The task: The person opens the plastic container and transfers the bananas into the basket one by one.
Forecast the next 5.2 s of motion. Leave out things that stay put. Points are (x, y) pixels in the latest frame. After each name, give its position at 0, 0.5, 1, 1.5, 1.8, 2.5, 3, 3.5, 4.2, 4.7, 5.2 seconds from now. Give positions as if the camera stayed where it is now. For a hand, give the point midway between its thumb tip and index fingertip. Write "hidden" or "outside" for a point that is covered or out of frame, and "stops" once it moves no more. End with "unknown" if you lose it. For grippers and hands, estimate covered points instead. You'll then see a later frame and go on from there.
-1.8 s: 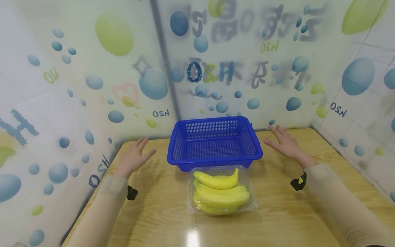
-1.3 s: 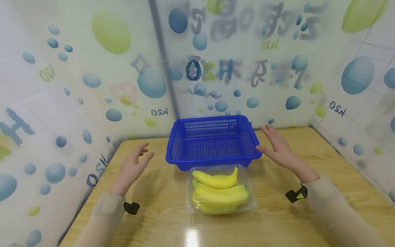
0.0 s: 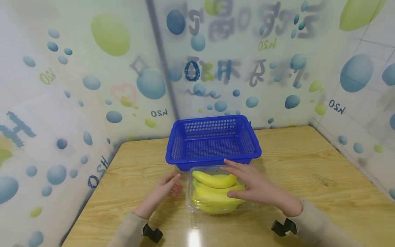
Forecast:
left hand: (178, 178) (181, 178) (182, 181) (184, 186) (184, 187) (185, 189) stops
right hand: (220, 181) (206, 193) (197, 196) (195, 198) stops

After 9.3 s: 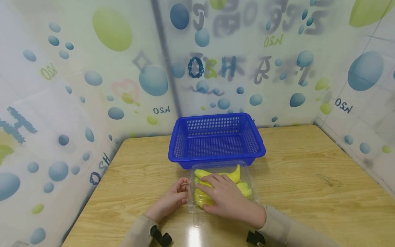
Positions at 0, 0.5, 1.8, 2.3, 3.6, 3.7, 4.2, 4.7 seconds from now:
clear plastic clamshell container: (223, 188) (222, 188) (223, 190) (223, 191) (225, 193) (225, 193) (227, 195) (233, 198)
right hand: (196, 195) (201, 195) (213, 172) (216, 167) (225, 155) (227, 154) (236, 150) (251, 150)

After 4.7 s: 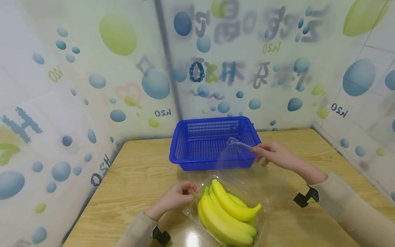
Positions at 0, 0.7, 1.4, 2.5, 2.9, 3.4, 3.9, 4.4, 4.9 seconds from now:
clear plastic clamshell container: (233, 198) (233, 203) (227, 204) (222, 204) (221, 201) stops
left hand: (190, 196) (191, 191) (191, 184) (186, 178) (183, 175) (183, 172) (182, 172) (180, 174) (179, 179)
right hand: (250, 152) (261, 164) (267, 178) (266, 192) (266, 192) (265, 191) (263, 193) (261, 183) (231, 181)

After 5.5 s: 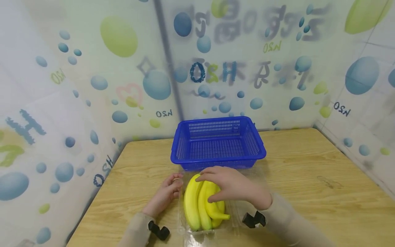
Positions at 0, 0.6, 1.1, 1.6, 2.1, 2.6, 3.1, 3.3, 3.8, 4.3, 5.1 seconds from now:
right hand: (200, 191) (193, 202) unknown

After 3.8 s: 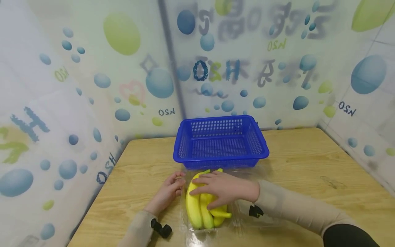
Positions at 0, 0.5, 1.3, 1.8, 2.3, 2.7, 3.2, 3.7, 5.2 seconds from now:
yellow banana: (193, 200) (193, 200) (193, 201) (194, 201) (194, 200) (194, 199) (195, 195) (196, 193) (196, 178)
right hand: (196, 201) (192, 200) (189, 200) (189, 202) (190, 201) (190, 199) (192, 196) (192, 194) (194, 179)

